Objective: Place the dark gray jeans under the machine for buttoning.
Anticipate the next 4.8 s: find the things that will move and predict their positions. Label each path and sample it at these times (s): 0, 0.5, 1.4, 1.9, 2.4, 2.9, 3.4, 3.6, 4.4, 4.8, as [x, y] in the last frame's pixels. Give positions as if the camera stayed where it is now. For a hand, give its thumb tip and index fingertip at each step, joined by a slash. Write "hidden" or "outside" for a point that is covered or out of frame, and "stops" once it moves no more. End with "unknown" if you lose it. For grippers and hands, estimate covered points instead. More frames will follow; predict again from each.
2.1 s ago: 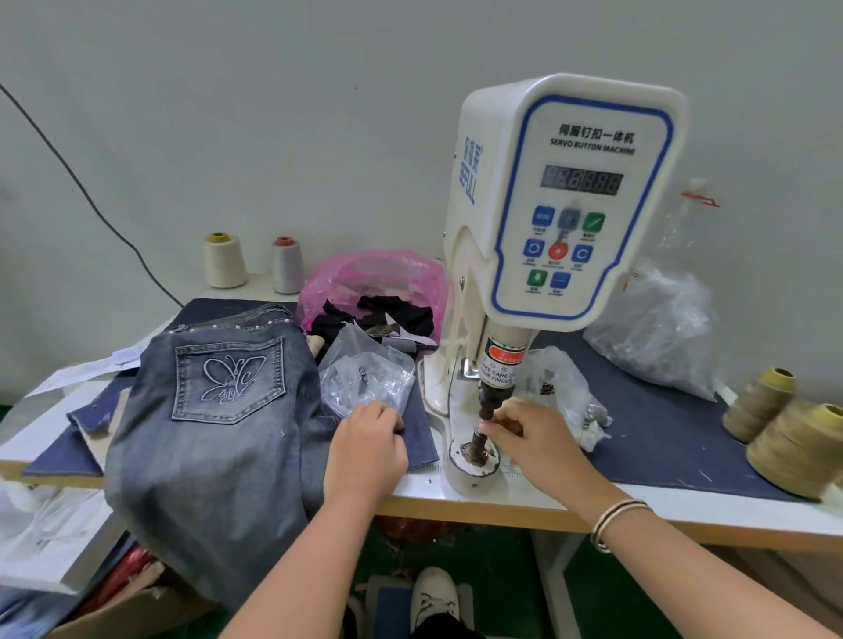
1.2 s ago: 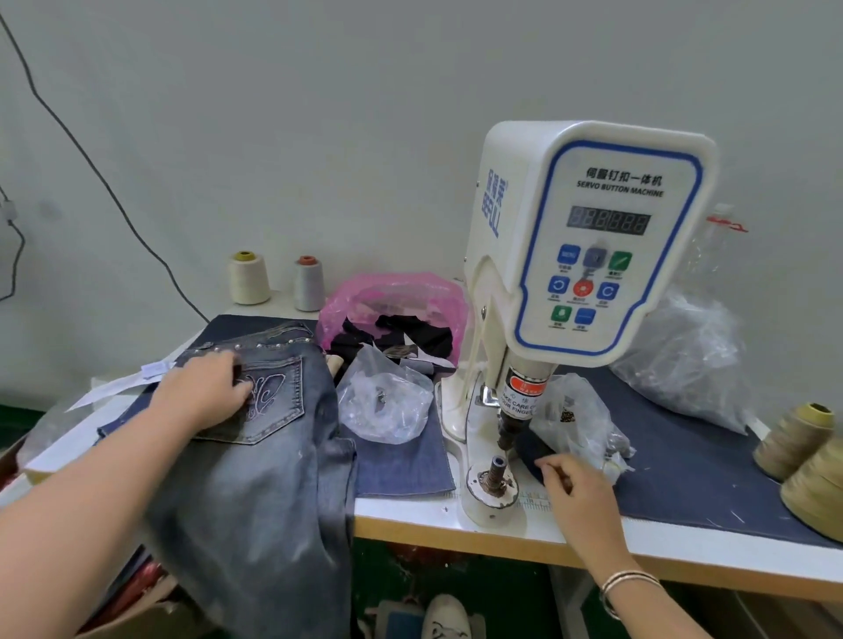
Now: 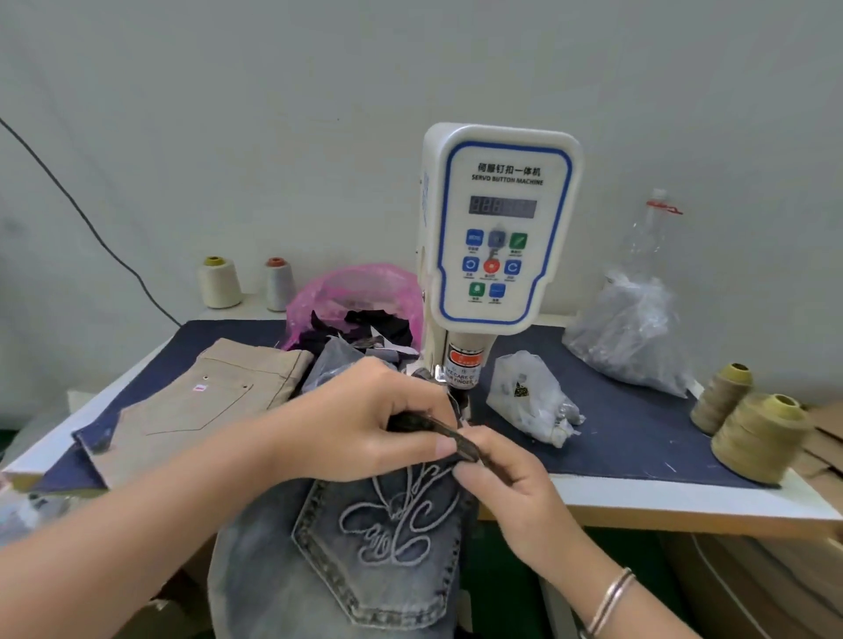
dark gray jeans with butterfly pockets: [349, 527] [438, 549] [410, 555] [400, 582] outside [420, 618] [456, 576] [454, 559] [463, 537] [462, 540]
left hand: [451, 442]/[452, 451] [415, 470]/[401, 494] [397, 454]/[399, 439] [373, 543]/[348, 511] [427, 455]/[449, 432] [341, 591]/[380, 537] [426, 460]/[440, 454] [439, 432]/[438, 448] [436, 423]/[435, 414] [436, 432]/[432, 418]
right hand: [449, 464]/[428, 455] [501, 481]/[492, 489] [433, 486]/[464, 492] [424, 476]/[444, 475] [450, 592]/[412, 496] [507, 557]/[465, 521] [470, 441]/[466, 456] [469, 417]/[464, 430] [492, 419]/[484, 416] [491, 420]/[484, 415]

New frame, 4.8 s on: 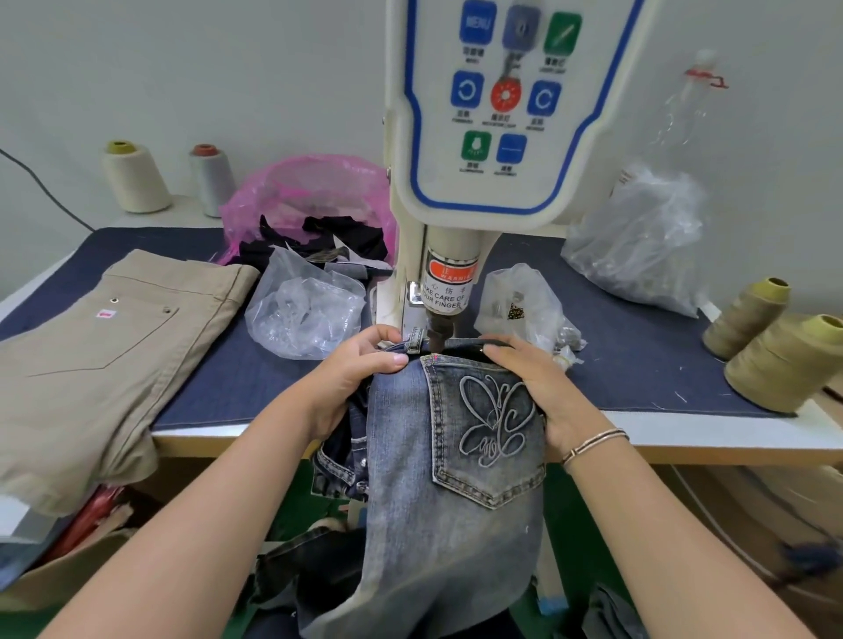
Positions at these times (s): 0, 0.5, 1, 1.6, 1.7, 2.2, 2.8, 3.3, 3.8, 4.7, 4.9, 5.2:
dark gray jeans with butterfly pockets: [441, 487] [436, 487] [427, 484] [394, 490] [401, 495] [346, 500] [352, 503] [351, 512] [347, 517] stops
small metal rivet cap: hidden hidden hidden hidden hidden hidden [526, 301] [437, 353] [436, 353] [433, 352] hidden hidden
left hand: [410, 366]/[406, 348] [410, 362]/[400, 348] [422, 349]/[430, 352] [370, 390]/[400, 384] [396, 392]/[446, 385] [321, 393]/[343, 398] [328, 385]/[341, 391] [329, 384]/[343, 389] [327, 383]/[347, 388] [326, 381]/[337, 390] [332, 380]/[344, 389] [331, 378]/[351, 387]
right hand: [479, 349]/[471, 343] [479, 349]/[463, 349] [471, 346]/[458, 371] [531, 316]/[516, 325] [516, 333]/[513, 337] [522, 318]/[520, 317] [524, 302]/[518, 315] [436, 354]/[428, 361] [438, 360]/[427, 359] [439, 377]/[422, 356] [351, 386]/[332, 369] [326, 304]/[323, 320]

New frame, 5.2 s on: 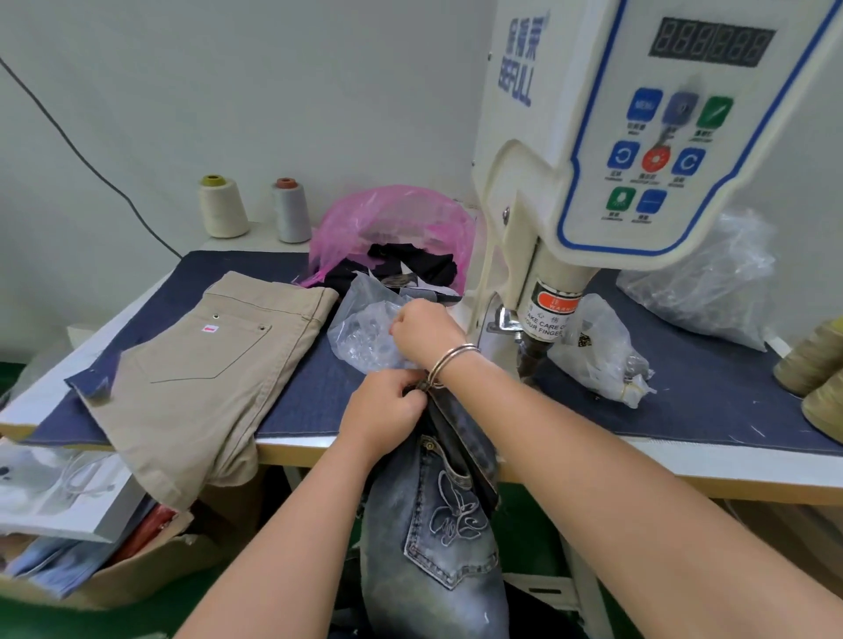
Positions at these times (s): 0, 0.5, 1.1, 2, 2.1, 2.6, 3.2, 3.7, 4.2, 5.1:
dark gray jeans with butterfly pockets: [432, 527] [423, 528] [424, 529] [429, 529] [431, 525] [431, 528] [424, 474] [457, 495] [468, 502] [464, 478]
left hand: [416, 396]/[437, 405] [420, 394]/[401, 408] [421, 396]/[397, 408] [416, 398]/[409, 409] [416, 398]/[411, 409] [417, 398]/[415, 411] [406, 346]/[468, 328] [397, 412]/[448, 380] [457, 445]/[470, 431] [478, 381]/[480, 383]
right hand: [405, 326]/[400, 341] [380, 326]/[371, 336] [395, 328]/[390, 326] [523, 391]/[519, 387] [517, 382]/[512, 377] [522, 389]/[515, 380] [474, 457]/[454, 451] [536, 375]/[502, 392] [536, 395]/[515, 401] [525, 336]/[518, 352]

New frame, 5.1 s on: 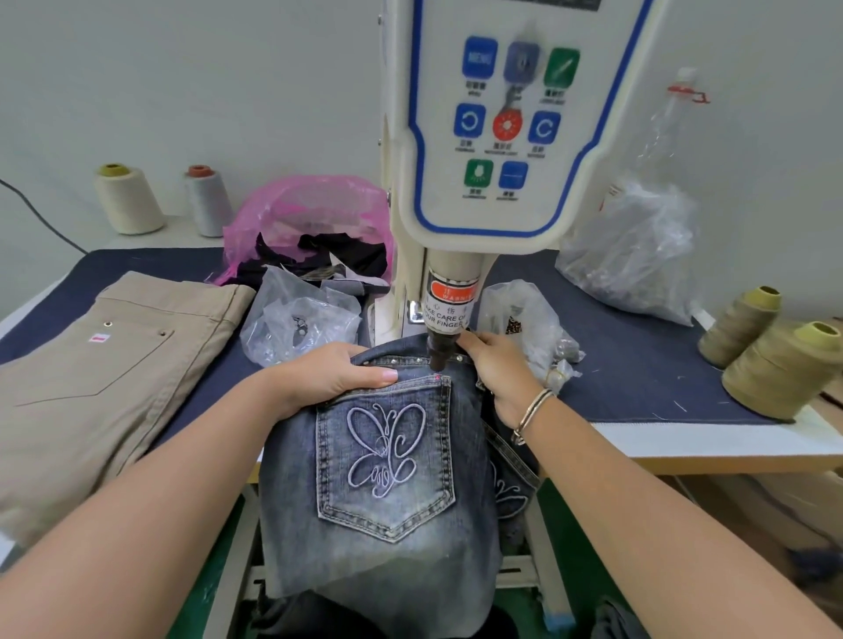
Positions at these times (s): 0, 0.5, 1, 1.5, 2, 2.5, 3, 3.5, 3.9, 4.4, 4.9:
dark gray jeans with butterfly pockets: [389, 481] [385, 486] [383, 492] [390, 509] [351, 528] [345, 525] [345, 531] [346, 533] [342, 535] [343, 528] [327, 522]
small metal rivet cap: hidden hidden hidden hidden hidden hidden [482, 337] [440, 369] [438, 370] hidden hidden
left hand: [397, 377]/[403, 380] [402, 381]/[405, 376] [396, 371]/[404, 405] [398, 413]/[399, 421] [333, 414]/[352, 423] [326, 411]/[345, 412] stops
right hand: [452, 326]/[445, 343] [451, 326]/[444, 343] [447, 360]/[430, 371] [469, 413]/[457, 408] [513, 332]/[511, 336] [515, 324]/[513, 325] [482, 336]/[490, 343] [440, 363]/[436, 380] [438, 366]/[431, 377] [435, 388]/[412, 385] [316, 313]/[312, 317]

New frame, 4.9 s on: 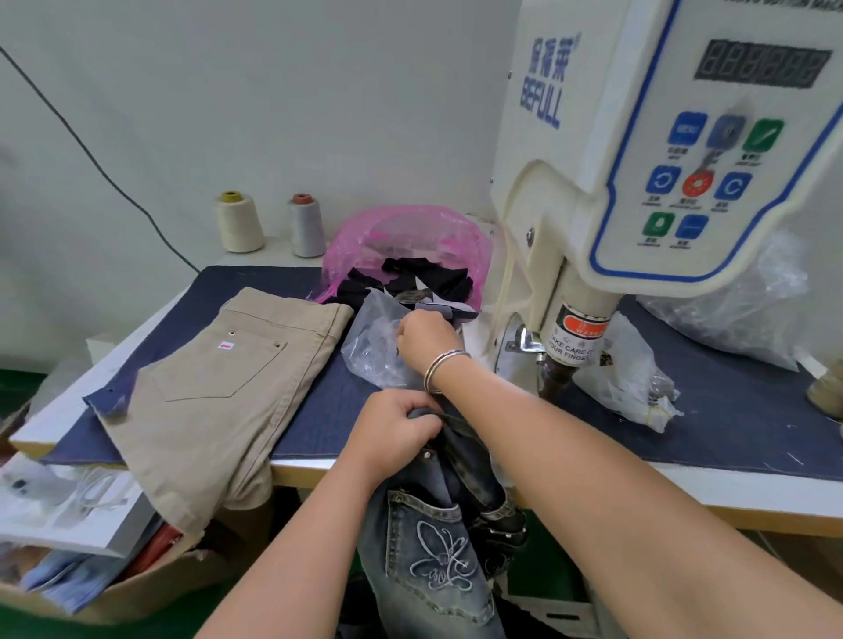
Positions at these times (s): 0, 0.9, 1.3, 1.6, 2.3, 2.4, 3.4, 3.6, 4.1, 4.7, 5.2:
dark gray jeans with butterfly pockets: [435, 540] [440, 543] [444, 555] [446, 553] [445, 552] [449, 554] [426, 507] [409, 492] [513, 568] [516, 556] [509, 544]
small metal rivet tack: hidden [423, 337] [538, 427] [544, 406] hidden hidden hidden hidden hidden hidden hidden
left hand: [432, 428]/[449, 430] [432, 423]/[446, 433] [432, 427]/[450, 431] [431, 428]/[449, 432] [429, 429]/[454, 437] [453, 431]/[474, 432] [454, 341]/[505, 336] [352, 331]/[397, 303] [527, 405]/[559, 409] [536, 419]/[570, 389] [528, 431]/[516, 439]
right hand: [411, 335]/[405, 338] [427, 341]/[420, 343] [547, 432]/[558, 425] [540, 402]/[540, 404] [549, 438]/[533, 431] [507, 502]/[483, 492] [483, 529]/[456, 436] [489, 467]/[473, 461] [549, 471]/[502, 401] [574, 535]/[542, 493] [583, 461]/[567, 452]

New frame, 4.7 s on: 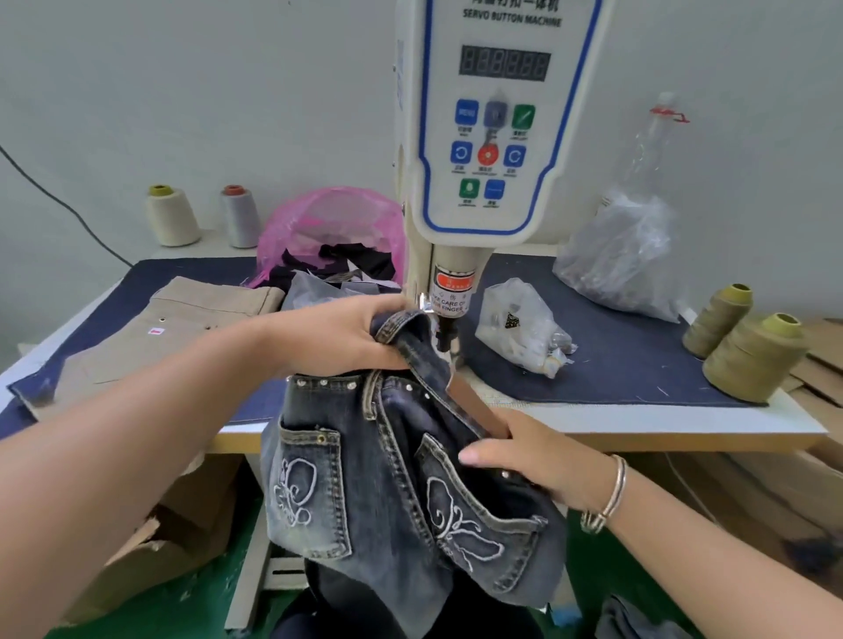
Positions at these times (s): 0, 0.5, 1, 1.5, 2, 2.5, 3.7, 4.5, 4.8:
dark gray jeans with butterfly pockets: [402, 474] [414, 477] [401, 447] [397, 437] [406, 441] [413, 445] [410, 460] [375, 476] [337, 488]
left hand: [416, 362]/[439, 334] [430, 382]/[423, 392] [411, 351]/[404, 358] [406, 365]/[404, 358] [419, 368]/[424, 358] [421, 364]/[423, 348] [426, 362]/[415, 387] [422, 356]/[384, 383] [364, 353]/[332, 377]
right hand: [451, 454]/[434, 429] [477, 403]/[464, 397] [461, 386]/[456, 388] [447, 363]/[441, 358] [487, 375]/[472, 366] [497, 375]/[476, 356] [466, 367]/[442, 377] [377, 391]/[384, 367] [503, 352]/[512, 378]

